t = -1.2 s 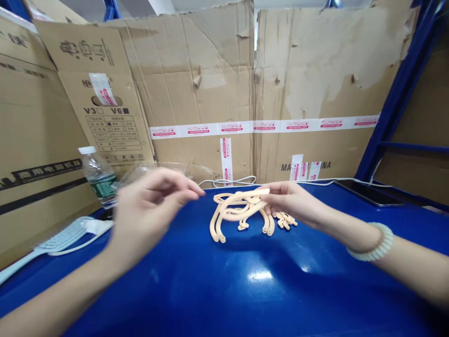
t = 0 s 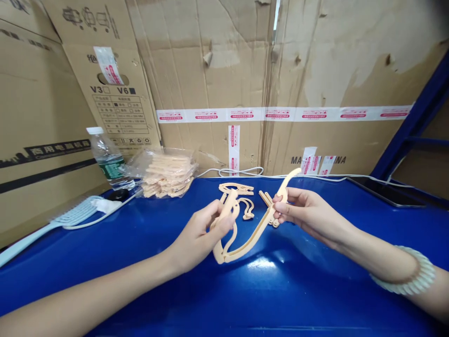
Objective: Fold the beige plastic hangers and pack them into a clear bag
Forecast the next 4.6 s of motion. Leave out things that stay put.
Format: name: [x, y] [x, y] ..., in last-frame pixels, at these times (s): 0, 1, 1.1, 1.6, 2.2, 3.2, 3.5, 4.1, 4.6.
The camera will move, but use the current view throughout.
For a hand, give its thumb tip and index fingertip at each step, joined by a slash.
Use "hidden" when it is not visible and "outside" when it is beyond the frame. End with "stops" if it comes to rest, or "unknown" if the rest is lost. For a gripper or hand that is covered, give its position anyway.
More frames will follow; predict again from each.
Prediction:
beige folding plastic hanger: [239, 234] [223, 286] [224, 286] [225, 286] [218, 251] [233, 239] [239, 240] [225, 223] [232, 228]
thin beige hanger extension: [288, 180] [297, 255] [299, 266] [313, 308] [290, 181] hidden hidden hidden hidden
curved beige hanger arm: hidden hidden hidden hidden hidden hidden hidden [300, 202] [267, 203]
left hand: [236, 216]/[231, 225] [249, 250]/[247, 270] [250, 250]/[248, 271] [250, 251]/[250, 269] [243, 217]/[247, 226] [233, 211]/[241, 199] [238, 208]/[249, 208] [233, 209]/[236, 222] [238, 212]/[241, 227]
right hand: [272, 208]/[273, 205] [273, 249]/[254, 258] [275, 256]/[256, 263] [270, 270]/[263, 270] [293, 192]/[285, 174] [264, 248]/[249, 245] [254, 256]/[251, 260] [269, 229]/[266, 238] [273, 215]/[264, 223]

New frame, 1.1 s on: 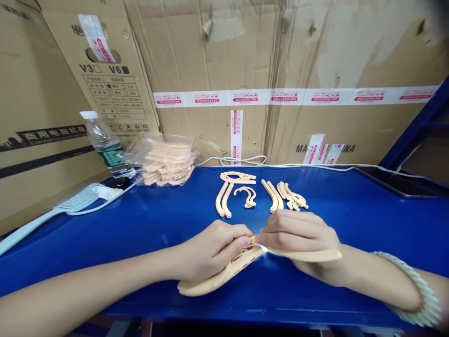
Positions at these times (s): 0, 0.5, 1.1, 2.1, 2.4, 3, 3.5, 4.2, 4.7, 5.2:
beige folding plastic hanger: [224, 271] [225, 272] [219, 238] [234, 226] [240, 227] [226, 211] [233, 216] [236, 217] [238, 215] [241, 212]
thin beige hanger extension: [303, 255] [316, 295] [295, 170] hidden hidden hidden hidden hidden hidden hidden
curved beige hanger arm: hidden hidden hidden hidden hidden [309, 188] [270, 191] stops
left hand: [251, 238]/[249, 258] [252, 239]/[251, 256] [245, 205]/[248, 214] [235, 199]/[243, 187] [240, 195]/[251, 196] [234, 197]/[237, 209] [239, 200]/[242, 215] [243, 203]/[243, 213] [249, 214]/[250, 210] [241, 213]/[249, 208]
right hand: [278, 244]/[257, 250] [272, 258]/[265, 257] [297, 181]/[289, 162] [267, 236]/[251, 233] [256, 243]/[252, 247] [271, 217]/[268, 226] [275, 203]/[266, 211] [269, 208]/[263, 210] [262, 241]/[245, 238] [267, 222]/[253, 205]

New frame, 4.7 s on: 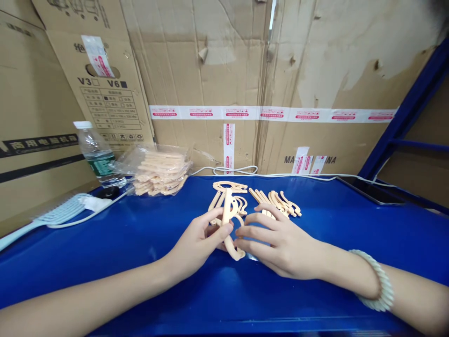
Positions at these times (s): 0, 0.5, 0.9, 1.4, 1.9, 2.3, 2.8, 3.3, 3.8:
beige folding plastic hanger: [229, 225] [232, 222] [225, 227] [219, 247] [203, 241] [209, 243] [223, 236] [234, 230] [226, 240]
thin beige hanger extension: hidden hidden [269, 235] [265, 249] [282, 190] [283, 202] hidden hidden hidden
left hand: [239, 224]/[241, 219] [232, 223]/[240, 218] [226, 223]/[236, 208] [235, 238]/[231, 236] [224, 212]/[225, 224] [224, 206]/[223, 213] [228, 203]/[220, 209] [239, 251]/[244, 238] [237, 255]/[236, 259]
right hand: [251, 250]/[235, 247] [255, 231]/[242, 215] [253, 214]/[252, 223] [244, 238]/[263, 259] [278, 196]/[273, 198] [284, 198]/[279, 204] [250, 274]/[234, 246] [247, 259]/[247, 252] [244, 265]/[244, 260]

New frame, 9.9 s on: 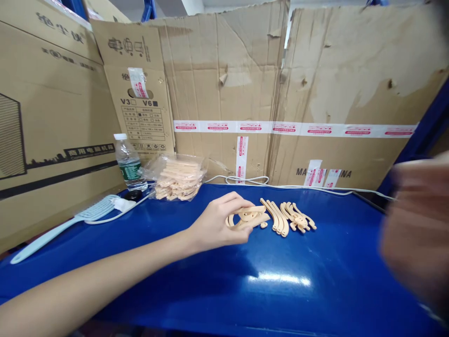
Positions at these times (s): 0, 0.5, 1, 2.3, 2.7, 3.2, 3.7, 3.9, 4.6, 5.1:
beige folding plastic hanger: [246, 218] [250, 233] [247, 222] [233, 267] [230, 272] [234, 265] [234, 279] [233, 279] [230, 256] [245, 255]
thin beige hanger extension: hidden hidden [258, 208] [287, 225] [286, 231] [284, 218] [296, 250] [300, 256] [299, 213] hidden
left hand: [249, 226]/[257, 209] [253, 235]/[261, 225] [240, 209]/[243, 194] [256, 244]/[261, 252] [258, 243]/[255, 257] [259, 236]/[250, 255] [259, 245]/[246, 262] [260, 245]/[246, 263] [254, 229]/[254, 233] [252, 226]/[256, 223]

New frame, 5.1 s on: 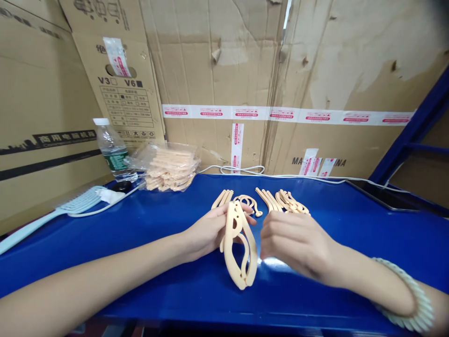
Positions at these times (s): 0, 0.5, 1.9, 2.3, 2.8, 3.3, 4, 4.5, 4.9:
beige folding plastic hanger: [239, 244] [241, 239] [238, 222] [238, 224] [237, 223] [238, 223] stops
curved beige hanger arm: hidden hidden [299, 189] [268, 202] [260, 205] [260, 200] [262, 196] [262, 196] hidden
left hand: [247, 215]/[251, 213] [243, 207]/[248, 202] [236, 204]/[243, 221] [237, 205]/[244, 223] [241, 204]/[244, 223] [240, 203]/[244, 222] [251, 219]/[247, 218] [247, 215]/[247, 211] [241, 212]/[246, 208]
right hand: [267, 244]/[266, 254] [252, 278]/[255, 273] [278, 204]/[271, 203] [266, 211]/[258, 213] [271, 208]/[257, 210] [263, 217]/[263, 216] [263, 227]/[248, 221] [264, 232]/[253, 230] [269, 207]/[263, 204]

